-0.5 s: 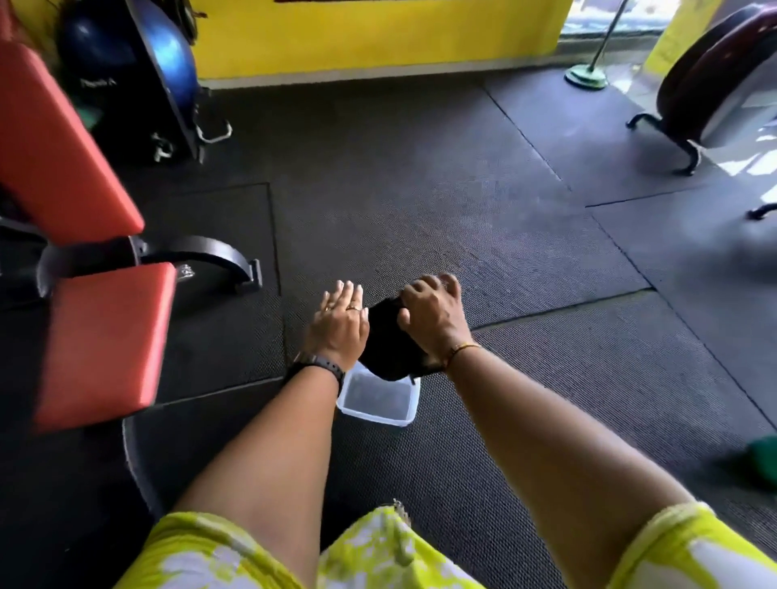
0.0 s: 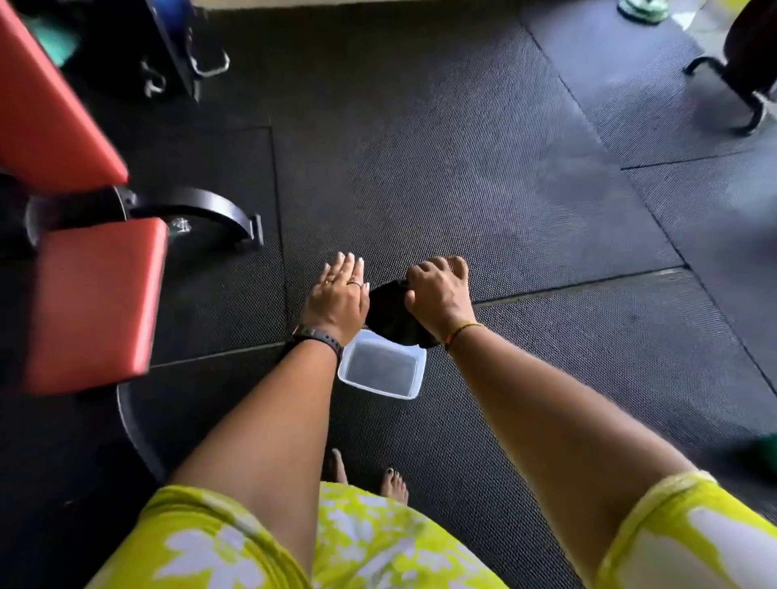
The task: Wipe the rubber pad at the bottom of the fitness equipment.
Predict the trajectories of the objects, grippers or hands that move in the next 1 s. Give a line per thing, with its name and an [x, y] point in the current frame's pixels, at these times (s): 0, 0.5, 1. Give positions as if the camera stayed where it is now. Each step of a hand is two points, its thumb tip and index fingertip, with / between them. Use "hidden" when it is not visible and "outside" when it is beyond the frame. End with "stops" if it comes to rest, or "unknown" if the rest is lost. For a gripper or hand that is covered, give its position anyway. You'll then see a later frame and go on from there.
black cloth: [391, 313] [375, 330] [370, 368]
left hand: [363, 284]/[354, 258] [353, 310]/[351, 288] [351, 359]/[352, 340]
right hand: [409, 285]/[412, 278] [391, 312]/[393, 308] [382, 351]/[385, 349]

